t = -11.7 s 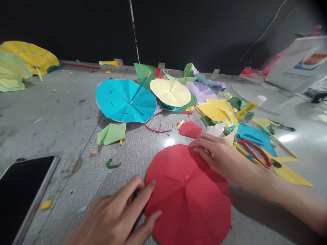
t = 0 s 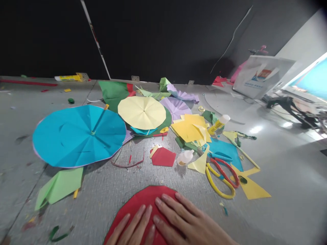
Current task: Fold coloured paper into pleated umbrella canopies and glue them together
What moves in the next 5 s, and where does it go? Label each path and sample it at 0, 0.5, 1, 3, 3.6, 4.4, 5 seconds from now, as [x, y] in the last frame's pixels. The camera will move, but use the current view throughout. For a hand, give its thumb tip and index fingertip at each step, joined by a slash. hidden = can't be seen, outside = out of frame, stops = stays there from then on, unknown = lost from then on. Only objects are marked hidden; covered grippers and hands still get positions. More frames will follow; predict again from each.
red pleated paper canopy: [152, 225] [155, 238] outside outside outside outside outside

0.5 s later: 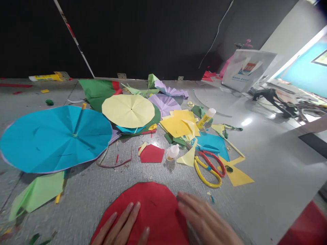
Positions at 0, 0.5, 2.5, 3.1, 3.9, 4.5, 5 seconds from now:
red pleated paper canopy: [143, 232] outside outside outside outside outside outside

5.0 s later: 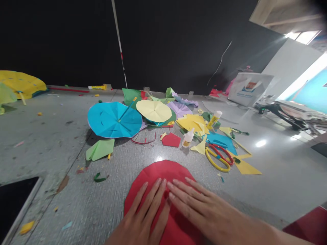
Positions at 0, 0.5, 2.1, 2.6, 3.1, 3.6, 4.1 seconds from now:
red pleated paper canopy: [165, 201] [165, 199] [164, 199] [165, 200] [169, 200] [166, 209] [168, 214]
left hand: [159, 225]/[176, 205] [157, 223]/[172, 202] [170, 241]/[183, 218] outside/[188, 227] outside/[186, 234] outside/[186, 221] outside/[184, 226]
right hand: outside/[170, 194] [173, 215]/[157, 172] outside/[189, 194] outside/[196, 209] outside/[189, 237] outside outside

